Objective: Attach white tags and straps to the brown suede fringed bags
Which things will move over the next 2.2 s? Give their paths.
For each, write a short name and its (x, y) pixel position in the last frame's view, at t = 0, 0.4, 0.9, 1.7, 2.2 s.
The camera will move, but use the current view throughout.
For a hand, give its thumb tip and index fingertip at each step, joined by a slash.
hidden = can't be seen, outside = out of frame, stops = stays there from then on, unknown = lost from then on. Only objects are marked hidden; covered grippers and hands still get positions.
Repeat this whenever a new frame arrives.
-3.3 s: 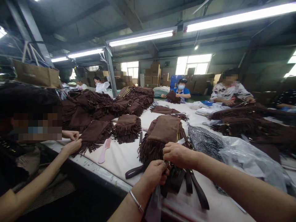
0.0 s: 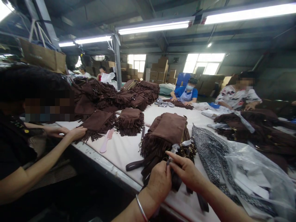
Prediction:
clear plastic strap sleeve: (171, 158) (170, 159) (170, 160) (168, 187) (167, 186)
left hand: (168, 165)/(171, 171) (168, 165)/(171, 171) (167, 166)/(163, 156) (174, 163)/(173, 169) (177, 166)/(174, 171)
right hand: (171, 163)/(166, 154) (171, 162)/(167, 152) (169, 160)/(168, 152) (176, 166)/(177, 162) (176, 167)/(175, 162)

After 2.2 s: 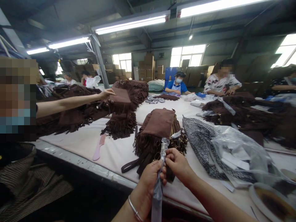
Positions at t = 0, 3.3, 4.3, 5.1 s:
brown suede fringed bag: hidden (151, 125) (157, 124) (157, 123)
left hand: (165, 160)/(165, 165) (160, 147)/(159, 150) (168, 151)/(166, 156) (170, 152)/(167, 155)
right hand: (166, 160)/(165, 156) (172, 176)/(168, 179) (229, 172)/(222, 173) (239, 176)/(241, 182)

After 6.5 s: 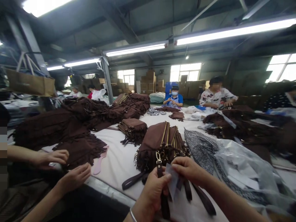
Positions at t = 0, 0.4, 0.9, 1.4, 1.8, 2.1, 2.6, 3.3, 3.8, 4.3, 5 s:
clear plastic strap sleeve: (172, 180) (176, 184) (186, 213) (184, 212) (181, 205) (174, 187) (166, 181) (163, 178) (161, 178) (160, 177) (147, 187)
left hand: (171, 175)/(167, 171) (168, 172)/(168, 175) (165, 169)/(164, 169) (172, 182)/(171, 184) (158, 152)/(161, 157) (161, 157)/(163, 157) (155, 149)/(155, 153) (153, 155)/(155, 156) (153, 147)/(155, 148) (163, 166)/(162, 170) (151, 169)/(150, 176)
right hand: (171, 165)/(173, 170) (172, 171)/(173, 177) (175, 189)/(177, 197) (172, 186)/(173, 192) (170, 182)/(172, 194) (164, 165)/(167, 176) (159, 157)/(160, 167) (156, 152)/(159, 161) (154, 152)/(157, 157) (152, 148)/(155, 150) (159, 152)/(159, 152)

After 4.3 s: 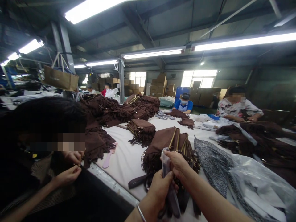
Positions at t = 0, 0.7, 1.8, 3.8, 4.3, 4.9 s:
clear plastic strap sleeve: (169, 182) (156, 189) (154, 194) hidden hidden (168, 167)
left hand: (173, 171)/(172, 175) (161, 172)/(159, 179) (161, 166)/(163, 174) unknown
right hand: (163, 151)/(165, 153) (170, 156)/(170, 156) (162, 171)/(162, 171) (252, 177)/(248, 170) outside outside

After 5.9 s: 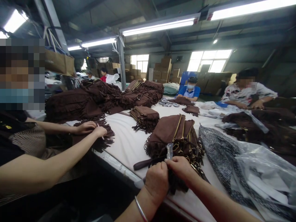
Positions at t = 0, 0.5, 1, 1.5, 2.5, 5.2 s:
brown suede fringed bag: (166, 130) (168, 129) (169, 128) (168, 128) (170, 129) (190, 136)
clear plastic strap sleeve: (169, 154) (169, 156) (166, 172) (166, 166) (160, 152) (167, 159)
left hand: (162, 168)/(166, 170) (169, 164)/(170, 172) (171, 163)/(171, 168) (170, 162)/(169, 173) (161, 158)/(157, 157) (197, 167)/(194, 168)
right hand: (165, 161)/(173, 169) (170, 163)/(173, 170) (173, 160)/(170, 164) (172, 158)/(172, 165) (175, 140)/(175, 141) (252, 169)/(243, 171)

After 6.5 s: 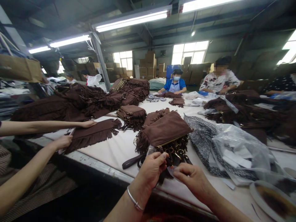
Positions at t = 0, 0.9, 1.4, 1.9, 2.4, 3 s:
small white wrapping sheet: (172, 171) (171, 172) (167, 166) (165, 161) (162, 161) (158, 160)
left hand: (167, 154)/(168, 156) (168, 157)/(169, 161) (162, 157)/(164, 157) (162, 152)/(166, 155) (161, 152)/(161, 154) (157, 158)/(162, 161)
right hand: (173, 173)/(177, 181) (169, 168)/(168, 171) (163, 154)/(161, 159) (163, 147)/(163, 158) (168, 152)/(164, 149) (159, 154)/(159, 158)

